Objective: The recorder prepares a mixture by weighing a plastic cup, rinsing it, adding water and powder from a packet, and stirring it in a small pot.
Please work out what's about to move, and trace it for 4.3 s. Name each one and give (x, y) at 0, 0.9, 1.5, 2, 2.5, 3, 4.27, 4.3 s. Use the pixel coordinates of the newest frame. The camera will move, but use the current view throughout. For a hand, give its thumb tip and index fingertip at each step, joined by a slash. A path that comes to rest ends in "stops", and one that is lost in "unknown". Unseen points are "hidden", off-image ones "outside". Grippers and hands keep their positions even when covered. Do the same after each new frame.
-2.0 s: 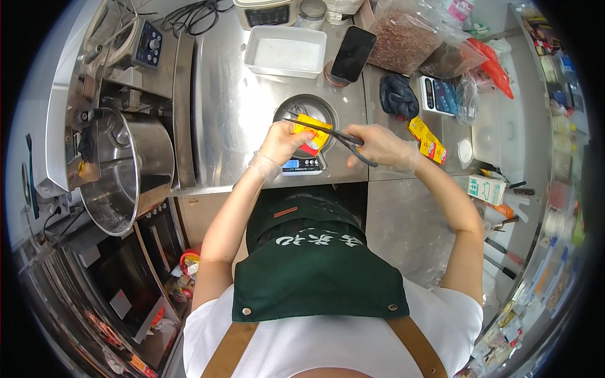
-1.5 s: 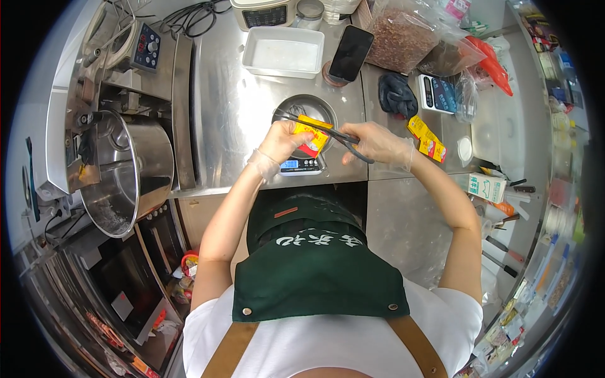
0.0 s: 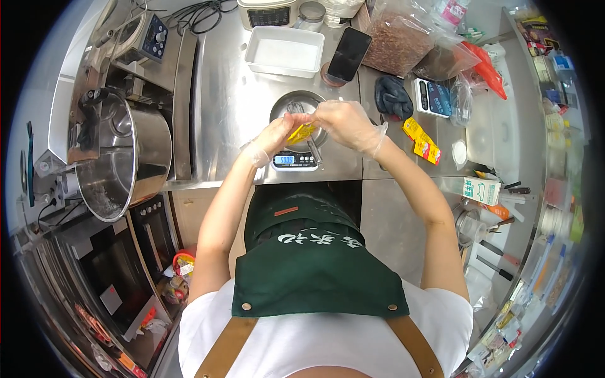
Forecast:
yellow and red powder packet: (301, 132) (311, 119) (310, 120) (318, 117) (321, 114) stops
left hand: (303, 125)/(314, 123) (295, 135)/(293, 132) (311, 108)/(312, 119) (308, 113)/(314, 109) (309, 111)/(314, 108) (308, 111)/(311, 110) (282, 110)/(280, 90) (276, 115)/(272, 94)
right hand: (322, 124)/(318, 122) (324, 110)/(320, 110) (319, 131)/(317, 124) (324, 127)/(324, 121) (323, 122)/(324, 118) (323, 122)/(327, 118) (330, 119)/(328, 114) (330, 120)/(328, 114)

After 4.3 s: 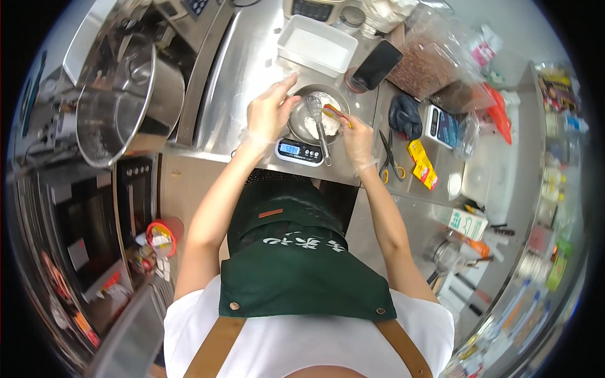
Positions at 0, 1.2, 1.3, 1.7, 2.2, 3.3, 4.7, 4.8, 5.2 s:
yellow and red powder packet: (337, 115) (146, 232) (149, 236) (162, 236) (169, 243) hidden hidden hidden hidden
small steel saucepan: (317, 114) (317, 114) (317, 114) (317, 114) (317, 114) (317, 114) (255, 101) (249, 103) (244, 108)
small metal whisk: (320, 128) (320, 128) (320, 128) (320, 128) (320, 128) (320, 128) (272, 120) (245, 135) (249, 118)
left hand: (296, 102)/(297, 81) (219, 314)/(220, 312) (232, 316)/(233, 313) (299, 265)/(299, 261) (293, 263)/(300, 257) (187, 244)/(190, 242) (222, 156)/(216, 146) stops
right hand: (344, 121)/(343, 115) (144, 233)/(148, 233) (147, 237)/(150, 237) (162, 241)/(164, 239) (173, 234)/(174, 233) (314, 156)/(325, 134) (283, 144)/(275, 130) (261, 148)/(253, 136) (248, 133)/(246, 127)

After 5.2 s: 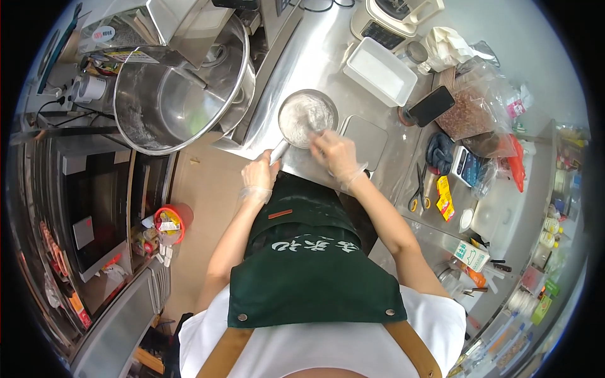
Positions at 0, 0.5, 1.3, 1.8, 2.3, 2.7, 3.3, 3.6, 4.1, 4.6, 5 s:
small metal whisk: (320, 132) (308, 146) (316, 123) (308, 146) (314, 147) (326, 122) (306, 150) (304, 146) (312, 147) (308, 138) (321, 125)
right hand: (314, 146)/(315, 141) (313, 153)/(311, 145) (329, 132)/(326, 123) (315, 155)/(317, 152) (315, 155)/(318, 153) (331, 130)/(331, 123) (312, 158)/(312, 153) (316, 155)/(317, 152) (319, 151)/(322, 147) (320, 151)/(312, 143) (314, 148)/(317, 142)

